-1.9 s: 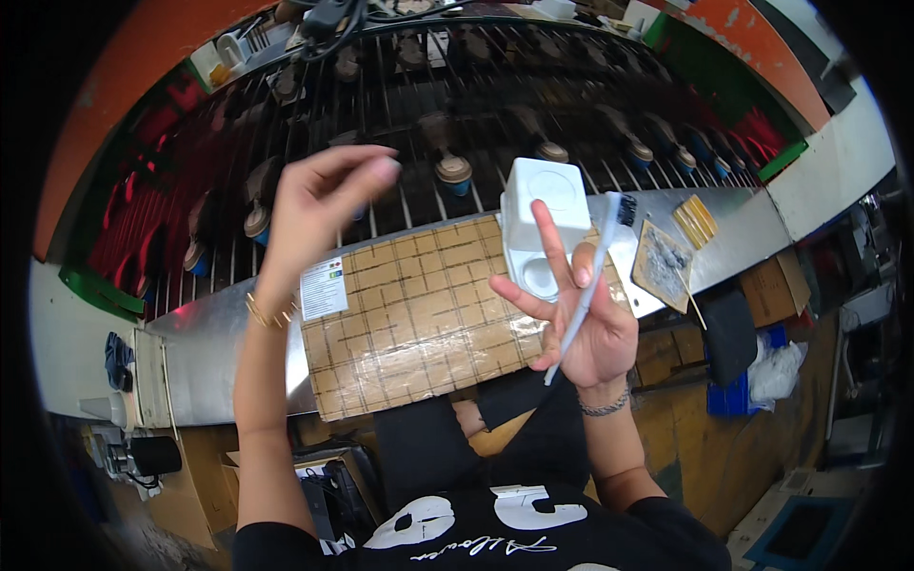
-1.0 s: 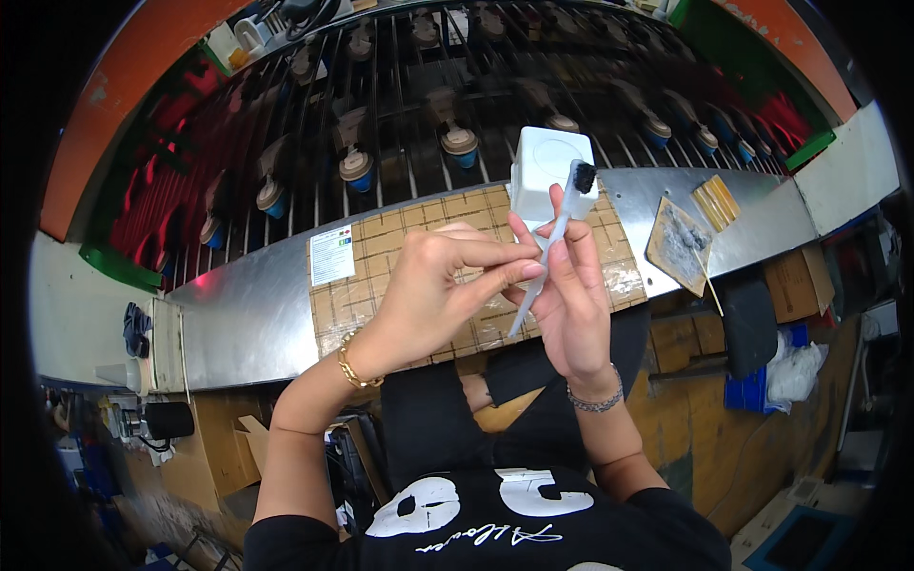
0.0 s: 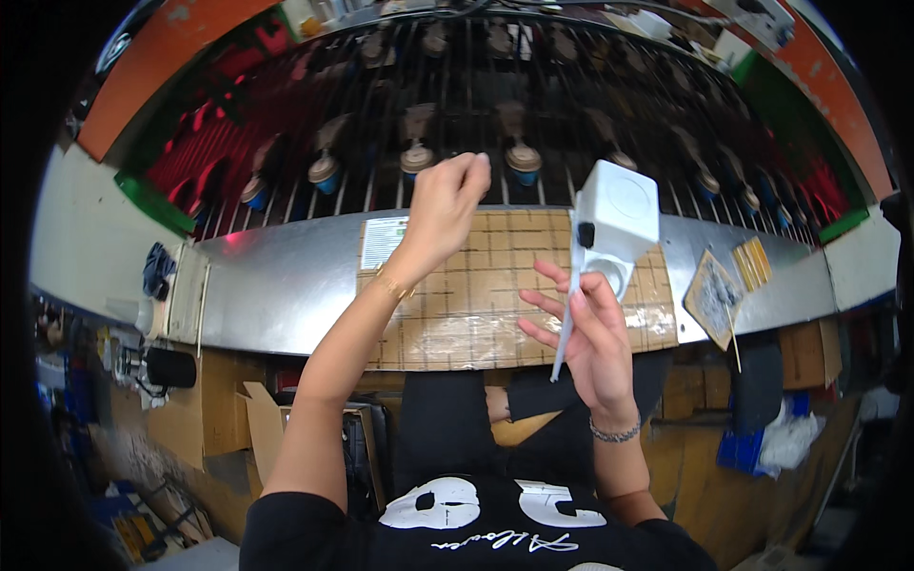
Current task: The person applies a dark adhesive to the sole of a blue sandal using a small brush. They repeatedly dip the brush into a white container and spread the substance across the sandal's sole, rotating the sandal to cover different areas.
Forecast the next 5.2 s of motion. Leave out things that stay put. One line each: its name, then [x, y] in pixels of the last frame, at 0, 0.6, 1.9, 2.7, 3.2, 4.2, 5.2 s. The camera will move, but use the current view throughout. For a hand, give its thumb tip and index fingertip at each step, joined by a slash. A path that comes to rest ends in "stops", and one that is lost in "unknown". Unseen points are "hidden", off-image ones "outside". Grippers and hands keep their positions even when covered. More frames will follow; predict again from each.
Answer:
small white brush with black bristles: [573, 297] [635, 322] [635, 282] [620, 298] [626, 329] [600, 334] [592, 416]
cork-soled sandal on blue last: [327, 157] [334, 168] [445, 369] [558, 382] [558, 390] [538, 369] [527, 362]
left hand: [482, 171]/[481, 172] [345, 165]/[316, 147] [498, 349]/[427, 278] [527, 345]/[520, 309] [520, 374]/[526, 328] [508, 347]/[473, 286] [482, 312]/[431, 265]
right hand: [577, 290]/[563, 286] [643, 332]/[640, 319] [648, 287]/[645, 284] [641, 309]/[647, 293] [648, 332]/[653, 314] [620, 342]/[628, 319] [606, 415]/[614, 396]

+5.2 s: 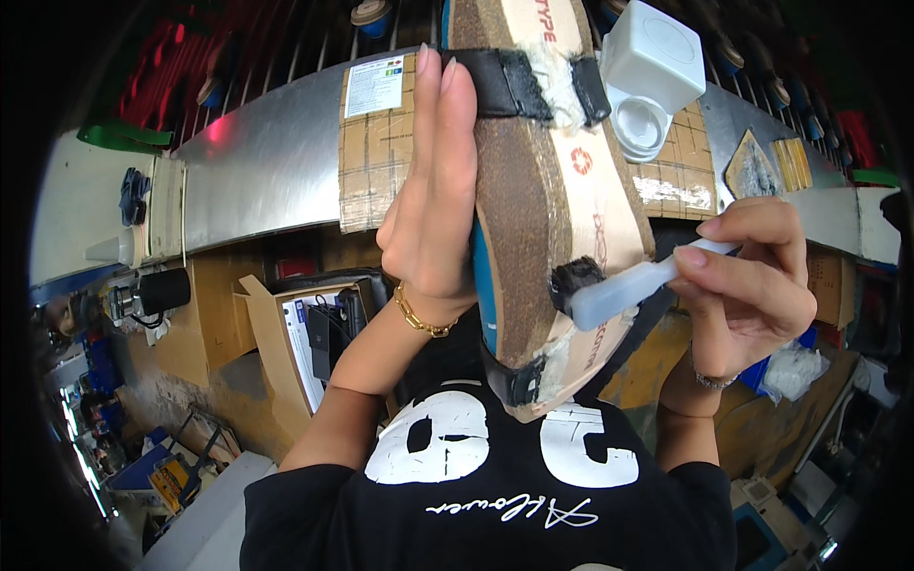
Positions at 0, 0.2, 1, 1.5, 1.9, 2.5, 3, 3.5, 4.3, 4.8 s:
small white brush with black bristles: [643, 281] [621, 309] [620, 327] [626, 251] [625, 264] [612, 254] [595, 277] [591, 273] [686, 141] [612, 189]
cork-soled sandal on blue last: [554, 193] [545, 198] [553, 199] [527, 174] [535, 177] [530, 167] [520, 171] [507, 197] [531, 187] [540, 180]
left hand: [489, 130]/[410, 57] [484, 121]/[411, 54] [522, 138]/[448, 58] [507, 115]/[422, 39] [514, 119]/[437, 35] [505, 112]/[429, 31] [471, 133]/[454, 61] [514, 147]/[483, 72] [513, 157]/[500, 74] [535, 170]/[512, 72]
right hand: [658, 284]/[676, 255] [641, 308]/[656, 285] [651, 294]/[660, 272] [650, 250]/[658, 219] [639, 264]/[658, 240] [639, 258]/[657, 226] [609, 276]/[606, 260] [612, 267]/[621, 243] [684, 172]/[648, 156] [605, 225]/[583, 232]

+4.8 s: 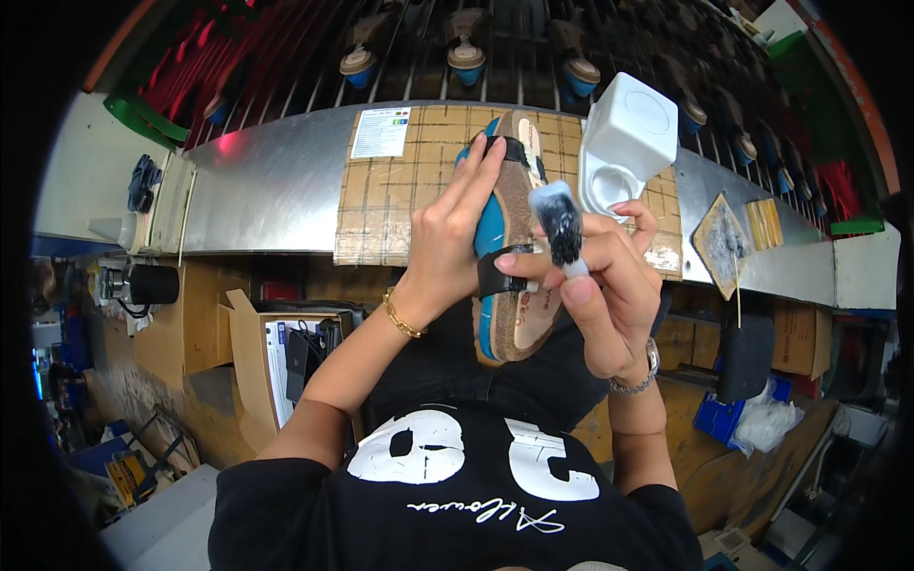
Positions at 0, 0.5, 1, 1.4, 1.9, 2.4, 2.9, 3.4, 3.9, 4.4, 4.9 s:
small white brush with black bristles: [568, 246] [612, 208] [645, 207] [634, 212] [660, 180] [609, 204] [614, 277] [597, 249] [601, 209] [590, 252] [577, 321]
cork-soled sandal on blue last: [514, 236] [519, 229] [459, 190] [421, 221] [515, 252] [557, 262] [562, 270] [536, 254] [540, 259] [536, 275] [522, 260]
left hand: [511, 227]/[500, 138] [518, 214]/[484, 126] [357, 180]/[430, 141] [357, 158]/[481, 183] [451, 181]/[531, 202] [498, 230]/[565, 248] [502, 238]/[590, 243] [458, 154]/[563, 177] [468, 169]/[567, 187] [453, 144]/[582, 177] [446, 145]/[552, 161]
right hand: [559, 275]/[542, 281] [599, 252]/[586, 258] [658, 222]/[659, 207] [649, 220]/[648, 212] [674, 202]/[685, 180] [631, 222]/[646, 192] [633, 276]/[642, 247] [617, 247]/[626, 217] [634, 226]/[646, 202] [620, 256]/[625, 233] [606, 325]/[603, 291]

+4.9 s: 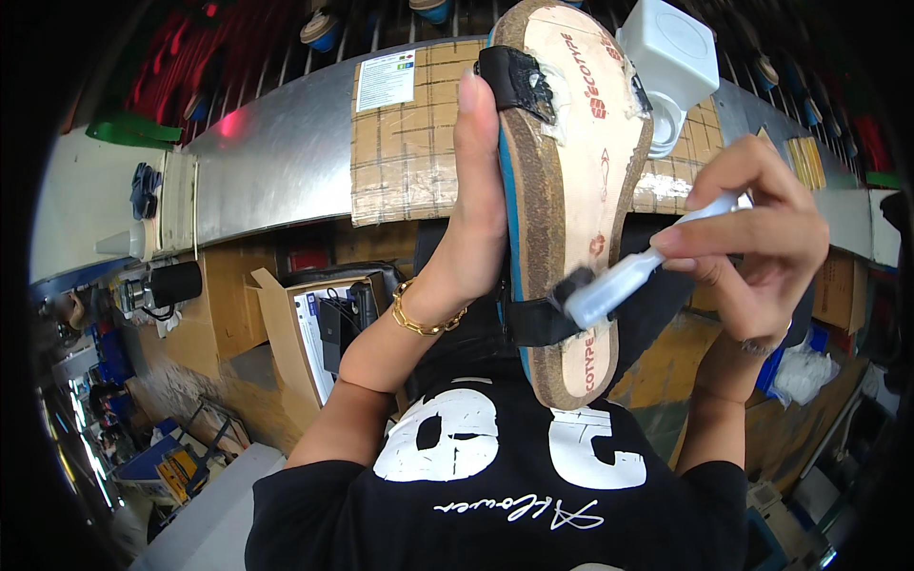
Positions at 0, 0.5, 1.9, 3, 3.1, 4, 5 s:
small white brush with black bristles: [636, 271] [602, 211] [617, 285] [629, 311] [626, 308] [599, 185] [632, 109]
cork-soled sandal on blue last: [564, 200] [495, 160] [457, 135] [556, 209] [558, 210] [528, 165] [543, 188]
left hand: [452, 66]/[583, 84] [367, 67]/[521, 56] [314, 94]/[440, 40] [469, 61]/[573, 84] [467, 61]/[571, 84] [448, 68]/[552, 100] [487, 101]/[556, 123]
right hand: [669, 276]/[664, 235] [642, 205]/[639, 180] [640, 277]/[641, 246] [631, 286]/[635, 270] [628, 284]/[631, 267] [588, 226]/[561, 213] [641, 128]/[602, 106]

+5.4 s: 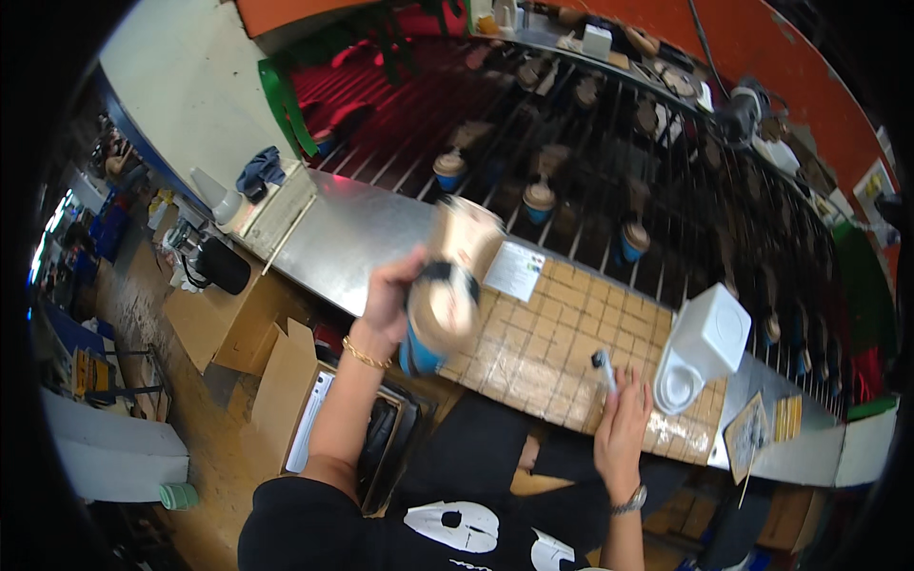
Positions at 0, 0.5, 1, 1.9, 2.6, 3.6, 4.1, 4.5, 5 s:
small white brush with black bristles: [607, 373] [626, 394] [656, 412] [692, 396] [695, 394] [705, 437] [686, 472] [677, 454] [692, 444]
cork-soled sandal on blue last: [450, 283] [372, 126] [385, 151] stops
cork-soled sandal on blue last: [456, 160] [456, 160] [456, 160] [546, 348] [565, 426] [628, 459] [619, 460] [616, 431] [632, 440]
left hand: [407, 239]/[451, 242] [348, 123]/[366, 134] [422, 131]/[418, 142] [506, 375]/[538, 267] [584, 415]/[565, 347] [591, 437]/[631, 413] [606, 442]/[624, 399] [606, 422]/[607, 362] [608, 414]/[606, 341]
right hand: [615, 395]/[624, 370] [632, 408]/[631, 411] [661, 415]/[657, 413] [698, 408]/[701, 399] [706, 406]/[707, 399] [713, 443]/[727, 432] [703, 473]/[716, 452] [690, 458]/[707, 440] [697, 454]/[718, 443]

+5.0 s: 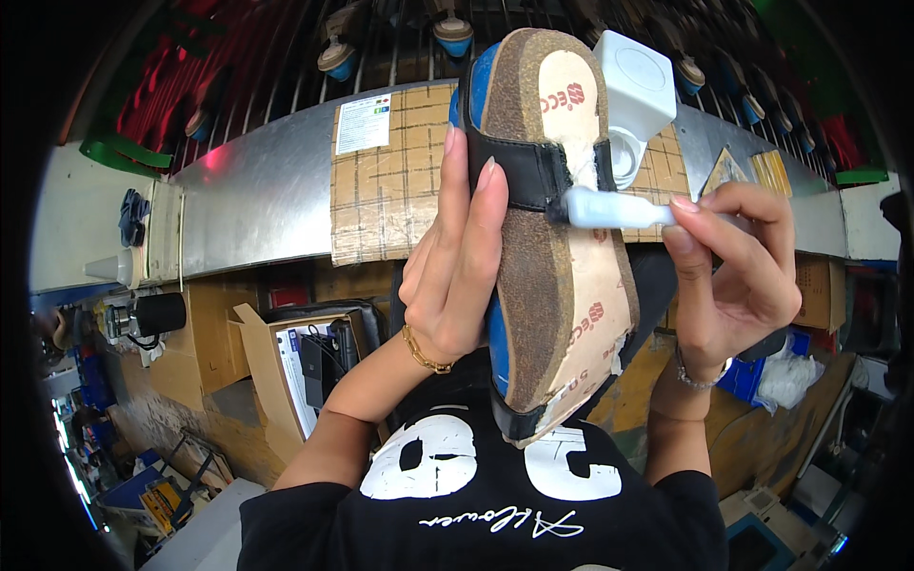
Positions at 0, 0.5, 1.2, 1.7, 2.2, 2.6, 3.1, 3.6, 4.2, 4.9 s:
small white brush with black bristles: [636, 213] [622, 288] [615, 286] [584, 256] [598, 353] [573, 358] [557, 328] [574, 338] [644, 337] [642, 178]
cork-soled sandal on blue last: [546, 236] [529, 233] [539, 239] [514, 216] [524, 224] [516, 198] [490, 219] [486, 245] [459, 251] [418, 222]
left hand: [494, 213]/[440, 126] [509, 226]/[450, 124] [520, 189]/[457, 122] [507, 169]/[430, 98] [508, 165]/[434, 90] [492, 158]/[416, 87] [479, 172]/[445, 107] [502, 197]/[476, 125] [503, 230]/[470, 147] [337, 161]/[462, 144]
right hand: [656, 227]/[675, 197] [634, 286]/[651, 252] [644, 256]/[650, 234] [617, 267]/[627, 234] [612, 319]/[616, 298] [594, 330]/[599, 320] [584, 335]/[574, 320] [602, 323]/[601, 312] [645, 312]/[654, 291] [657, 179]/[655, 183]

